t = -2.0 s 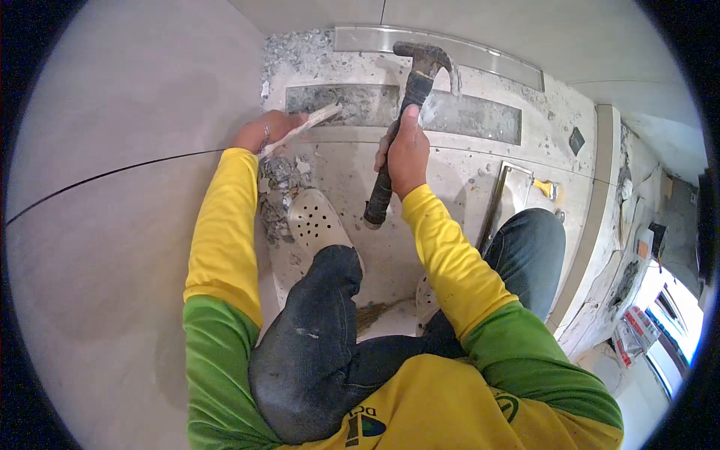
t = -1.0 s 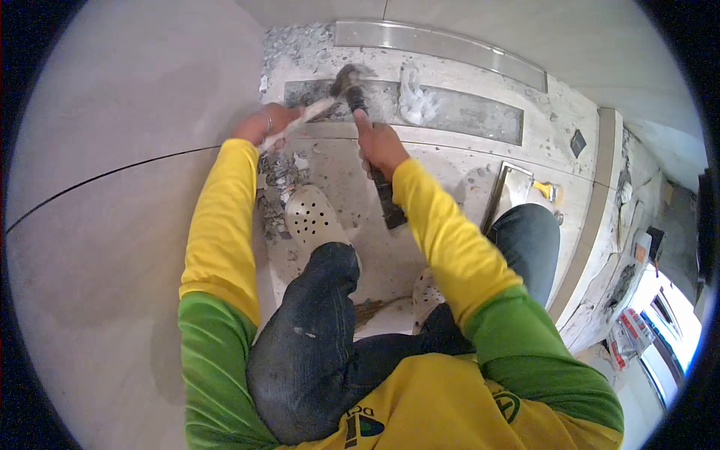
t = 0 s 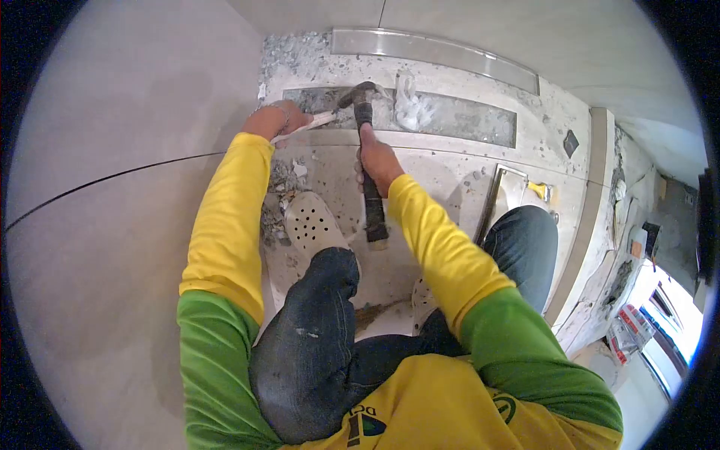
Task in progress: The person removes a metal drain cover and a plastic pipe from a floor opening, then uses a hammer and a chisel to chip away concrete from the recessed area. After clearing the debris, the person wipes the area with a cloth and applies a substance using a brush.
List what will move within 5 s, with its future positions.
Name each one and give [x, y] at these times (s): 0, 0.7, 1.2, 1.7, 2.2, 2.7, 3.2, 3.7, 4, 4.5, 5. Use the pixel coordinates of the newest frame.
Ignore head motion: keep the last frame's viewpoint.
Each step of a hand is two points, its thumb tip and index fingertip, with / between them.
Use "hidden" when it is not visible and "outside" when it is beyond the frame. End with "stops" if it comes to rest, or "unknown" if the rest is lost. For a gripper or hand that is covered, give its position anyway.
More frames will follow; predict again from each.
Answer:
claw hammer with black taped handle: [368, 152] [373, 149] [375, 152] [373, 164] [361, 163] [378, 152] [418, 87] [407, 101] [394, 128] [391, 130] [372, 120]
white stick chisel with nail tip: [304, 126] [305, 133] [305, 134] [314, 128] [244, 139] [217, 113] [328, 105] [334, 118] [331, 122] [278, 106] [303, 112]
left hand: [315, 117]/[289, 122] [303, 133]/[298, 133] [302, 133]/[296, 134] [302, 130]/[290, 132] [262, 137]/[248, 155] [236, 146]/[225, 168] [329, 109]/[314, 119] [332, 114]/[322, 133] [330, 119]/[313, 139] [288, 109]/[269, 110] [303, 113]/[293, 110]
right hand: [370, 121]/[366, 146] [368, 145]/[365, 160] [377, 145]/[373, 159] [369, 149]/[365, 171] [372, 133]/[348, 160] [387, 132]/[360, 147] [396, 82]/[408, 92] [396, 100]/[411, 118] [381, 114]/[396, 138] [374, 123]/[378, 135] [371, 107]/[363, 130]

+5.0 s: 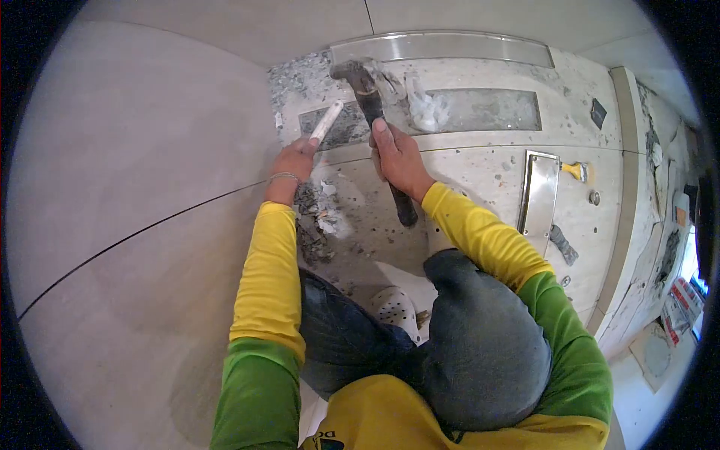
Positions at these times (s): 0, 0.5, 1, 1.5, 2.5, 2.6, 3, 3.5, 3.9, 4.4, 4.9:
claw hammer with black taped handle: [380, 133] [392, 157] [396, 149] [394, 144] [387, 156] [385, 151] [387, 162] [395, 142] [386, 149] [387, 173] [421, 178]
white stick chisel with nail tip: [317, 135] [333, 145] [326, 148] [336, 146] [316, 156] [317, 158] [319, 159] [314, 150] [316, 156] [318, 157] [303, 140]
left hand: [316, 137]/[309, 134] [330, 156]/[323, 149] [323, 154]/[319, 154] [335, 155]/[325, 147] [312, 156]/[305, 171] [313, 160]/[307, 172] [314, 164]/[309, 168] [308, 148]/[303, 157] [313, 158]/[307, 170] [316, 156]/[306, 170] [310, 154]/[302, 144]
right hand: [374, 122]/[376, 143] [391, 147]/[384, 171] [395, 142]/[381, 169] [396, 132]/[384, 162] [383, 146]/[384, 173] [381, 147]/[383, 169] [383, 158]/[383, 176] [394, 134]/[390, 159] [379, 147]/[382, 167] [377, 153]/[386, 178] [425, 152]/[416, 183]

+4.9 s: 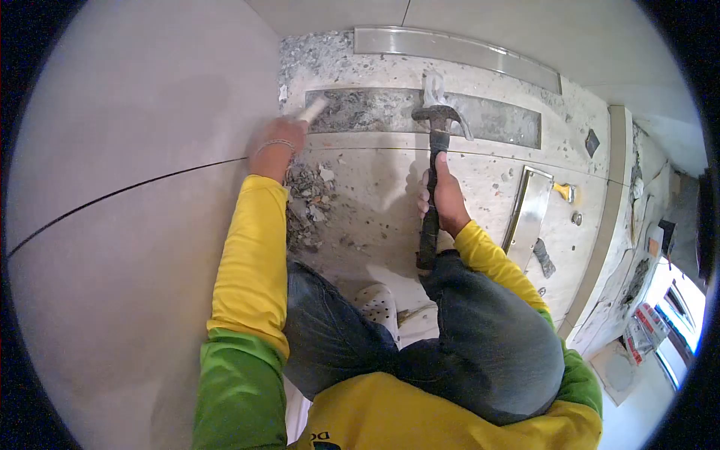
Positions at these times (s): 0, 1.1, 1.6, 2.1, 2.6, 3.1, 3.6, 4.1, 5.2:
claw hammer with black taped handle: [434, 175] [424, 127] [425, 134] [424, 125] [435, 158] [433, 138] [409, 142] [414, 141] [433, 145]
white stick chisel with nail tip: [305, 119] [348, 124] [351, 124] [344, 127] [342, 109] [363, 114] [362, 115] [364, 118] [359, 115]
left hand: [311, 135]/[302, 123] [348, 116]/[330, 133] [351, 123]/[332, 130] [344, 124]/[326, 142] [344, 113]/[331, 112] [363, 128]/[350, 121] [363, 130]/[350, 127] [365, 129]/[352, 125] [358, 123]/[345, 118]
right hand: [444, 151]/[427, 180] [423, 107]/[414, 136] [414, 100]/[418, 138] [423, 92]/[417, 132] [421, 143]/[421, 159] [438, 118]/[425, 143] [413, 121]/[400, 151] [415, 117]/[407, 147] [447, 127]/[422, 150]

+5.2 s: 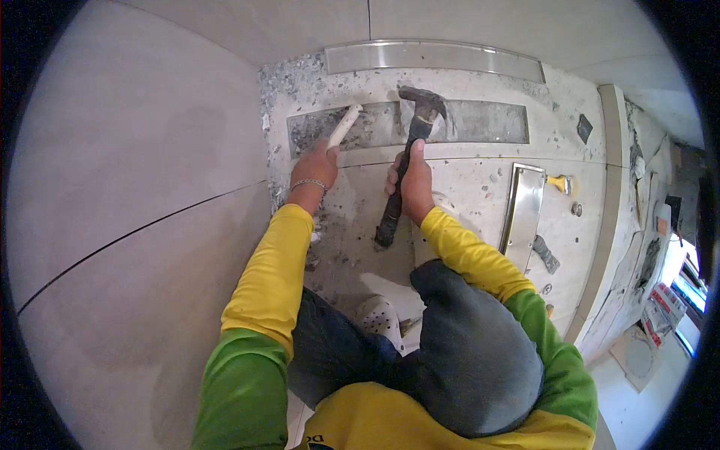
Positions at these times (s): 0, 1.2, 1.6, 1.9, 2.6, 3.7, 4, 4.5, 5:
claw hammer with black taped handle: [408, 157] [397, 166] [396, 177] [390, 168] [398, 166] [391, 149] [402, 119] [388, 171] [402, 155]
white stick chisel with nail tip: [336, 136] [308, 145] [311, 147] [319, 148] [291, 136] [315, 141] [317, 141] [325, 138] [331, 139]
left hand: [335, 144]/[324, 140] [310, 149]/[301, 153] [309, 157]/[299, 150] [314, 161]/[308, 147] [291, 149]/[283, 151] [313, 133]/[297, 159] [316, 133]/[294, 160] [325, 130]/[301, 153] [333, 133]/[303, 150]
right hand: [420, 137]/[399, 164] [401, 143]/[388, 179] [394, 155]/[385, 188] [387, 150]/[383, 177] [392, 147]/[388, 181] [391, 120]/[389, 152] [400, 107]/[384, 141] [381, 144]/[383, 174] [397, 139]/[389, 171]

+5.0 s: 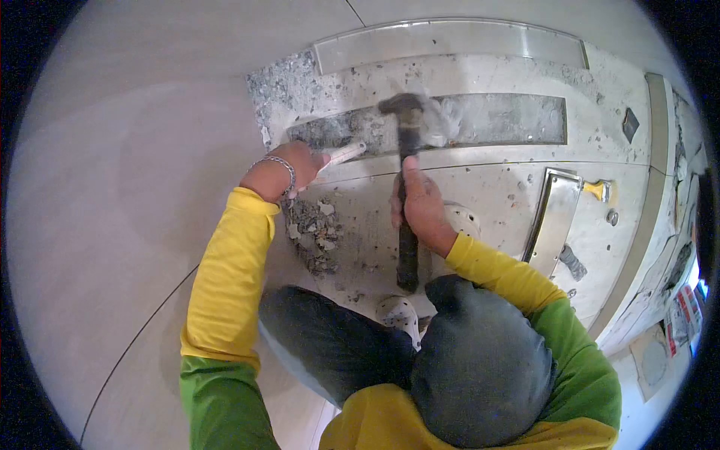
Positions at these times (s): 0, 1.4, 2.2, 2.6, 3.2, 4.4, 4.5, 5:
claw hammer with black taped handle: [408, 180] [421, 175] [429, 178] [453, 170] [428, 188] [408, 179] [390, 202] [383, 159]
white stick chisel with nail tip: [328, 163] [329, 165] [348, 157] [356, 153] [337, 161] [321, 164] [319, 170] [285, 180]
left hand: [330, 156]/[300, 180] [329, 159]/[304, 185] [368, 143]/[341, 147] [359, 146]/[334, 156] [343, 142]/[328, 170] [306, 166]/[300, 172] [305, 171]/[300, 172] [283, 169]/[278, 188]
right hand: [402, 164]/[396, 198] [411, 163]/[404, 194] [429, 153]/[416, 187] [454, 149]/[435, 184] [428, 153]/[423, 192] [405, 160]/[398, 192] [379, 175]/[385, 210] [375, 134]/[373, 174]

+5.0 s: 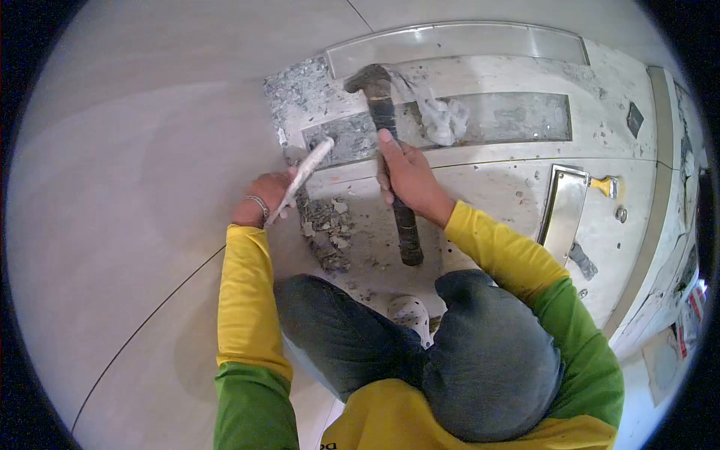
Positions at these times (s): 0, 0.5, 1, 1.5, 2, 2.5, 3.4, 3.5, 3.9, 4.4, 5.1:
claw hammer with black taped handle: [391, 154] [375, 178] [352, 191] [360, 188] [420, 208] [444, 186] [384, 194] [394, 194] [387, 207] [389, 200] [390, 185]
white stick chisel with nail tip: [300, 178] [291, 172] [305, 186] [299, 173] [312, 170] [354, 156] [351, 158] [350, 159] [353, 155] [351, 159] [345, 154]
left hand: [299, 167]/[293, 185] [288, 179]/[282, 185] [296, 191]/[289, 204] [291, 175]/[295, 191] [307, 180]/[307, 187] [354, 172]/[347, 168] [349, 168]/[343, 166] [348, 170]/[342, 166] [352, 171]/[347, 166] [348, 172]/[342, 169] [344, 168]/[341, 166]
right hand: [383, 130]/[383, 168] [361, 160]/[370, 189] [326, 178]/[348, 190] [344, 174]/[360, 190] [411, 187]/[411, 209] [412, 173]/[432, 181] [403, 166]/[370, 180] [412, 180]/[375, 187] [417, 181]/[384, 196] [401, 192]/[369, 196] [401, 176]/[366, 171]

